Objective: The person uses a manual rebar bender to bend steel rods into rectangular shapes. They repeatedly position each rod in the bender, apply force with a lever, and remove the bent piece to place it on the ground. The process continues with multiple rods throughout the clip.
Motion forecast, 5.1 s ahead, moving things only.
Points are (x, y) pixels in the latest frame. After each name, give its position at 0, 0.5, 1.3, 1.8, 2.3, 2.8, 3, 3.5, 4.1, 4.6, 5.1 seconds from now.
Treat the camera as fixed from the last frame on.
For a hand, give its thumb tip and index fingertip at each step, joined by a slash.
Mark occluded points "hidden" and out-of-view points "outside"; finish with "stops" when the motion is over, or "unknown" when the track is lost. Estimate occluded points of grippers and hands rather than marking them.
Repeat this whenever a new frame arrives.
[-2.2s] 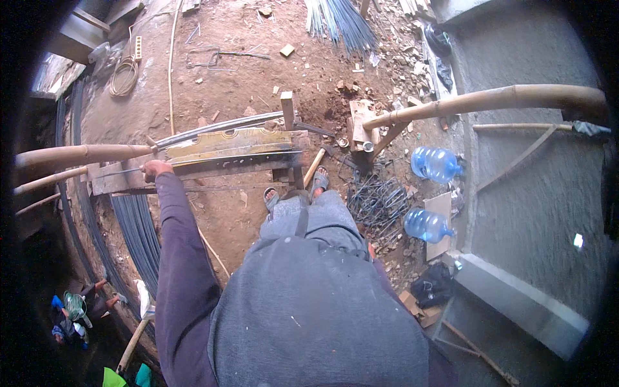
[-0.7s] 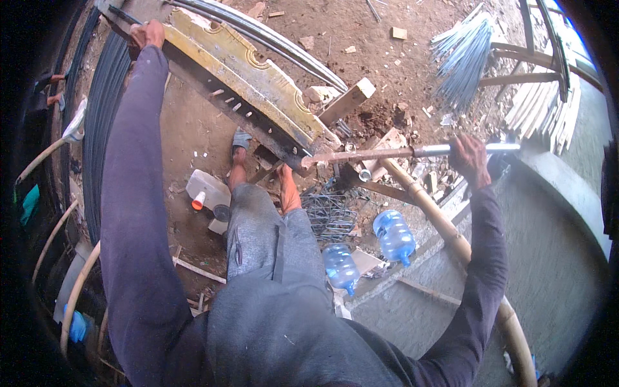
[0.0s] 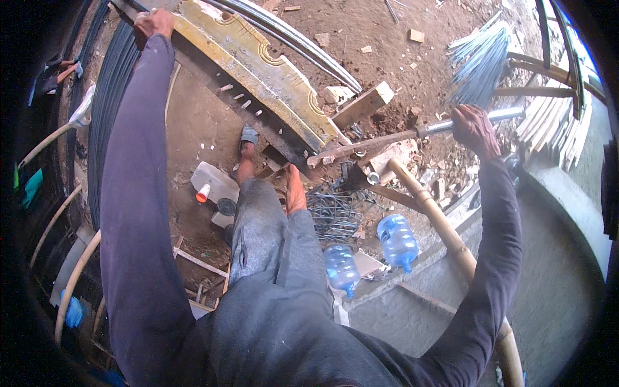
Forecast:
long metal rebar bending lever: (416, 133) (411, 144) (329, 202) (309, 226) (329, 201) (398, 222) (422, 227) (467, 267) (446, 263) (418, 216) (416, 205)
thin steel rebar rod: (208, 75) (209, 67) (227, 41) (220, 31) (216, 69) (195, 66) (160, 108) hidden (356, 259) (338, 173) (338, 159)
left hand: (157, 18)/(155, 21) (159, 11)/(158, 13) (173, 5)/(172, 6) (175, 3)/(175, 4) (306, 147)/(301, 136) (322, 148)/(319, 135) (356, 123)/(361, 104) unknown
right hand: (457, 120)/(457, 118) (461, 139)/(462, 137) (351, 242)/(349, 251) (302, 269)/(304, 274) (320, 244)/(324, 249) (385, 256)/(385, 256) (389, 263)/(391, 260) (419, 272)/(423, 267) (403, 276)/(408, 261) (397, 238)/(395, 237) (398, 226)/(397, 222)

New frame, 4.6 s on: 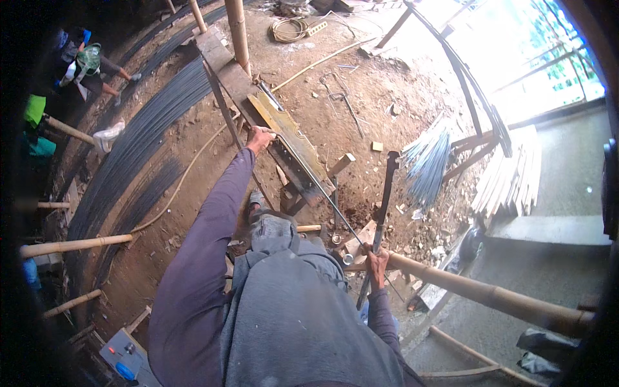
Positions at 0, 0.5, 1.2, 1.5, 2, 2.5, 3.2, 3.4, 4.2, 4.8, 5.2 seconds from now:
long metal rebar bending lever: (379, 227) (378, 228) (363, 230) (374, 228) (382, 205) (373, 178) (370, 177) (369, 177) (369, 185) (373, 189) (375, 191)
left hand: (275, 134)/(275, 134) (271, 144)/(275, 143) (270, 148)/(272, 143) (273, 147)/(273, 144) (277, 147)/(273, 143) (275, 147)/(273, 144) (275, 147)/(274, 143) (275, 147)/(274, 144) (274, 146)/(273, 143) (279, 147)/(275, 145) (280, 147)/(278, 146)
right hand: (368, 245)/(367, 249) (368, 244)/(367, 244) (356, 239)/(357, 248) (368, 244)/(372, 244) (392, 209)/(400, 208) (389, 173)/(393, 170) (385, 171)/(388, 167) (384, 170)/(387, 167) (385, 180)/(387, 178) (390, 186)/(390, 184) (391, 189)/(391, 186)

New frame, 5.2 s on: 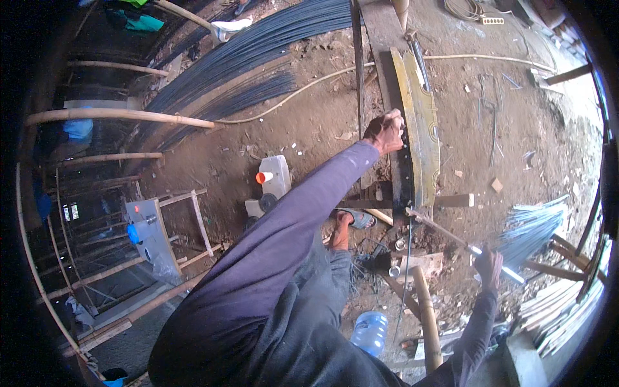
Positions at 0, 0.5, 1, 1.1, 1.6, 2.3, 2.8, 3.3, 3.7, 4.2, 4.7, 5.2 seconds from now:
long metal rebar bending lever: (466, 246) (463, 252) (418, 283) (403, 280) (403, 266) (366, 258) (378, 273) (406, 249) (445, 266) (447, 267) (466, 237) (479, 250)
thin steel rebar rod: (411, 224) (409, 226) (396, 225) (378, 233) (354, 228) (346, 187) (340, 203) (275, 226) (223, 228) (342, 135) (426, 78) (481, 141)
left hand: (403, 133)/(401, 129) (402, 132)/(400, 127) (402, 135)/(402, 125) (402, 136)/(403, 126) (300, 256)/(300, 258) (271, 182)/(269, 182) (273, 207)/(276, 201) (251, 235)/(261, 238) (214, 234)/(235, 234) (276, 257)/(286, 249) (371, 278)/(378, 264) (384, 253)/(400, 245)
right hand: (481, 256)/(482, 254) (490, 276)/(493, 274) (414, 315)/(420, 314) (389, 316)/(393, 319) (383, 314)/(389, 316) (338, 291)/(336, 294) (346, 300)/(345, 307) (359, 266)/(365, 259) (401, 260)/(404, 248) (396, 273)/(400, 255) (389, 248)/(414, 228) (416, 249)/(428, 244)

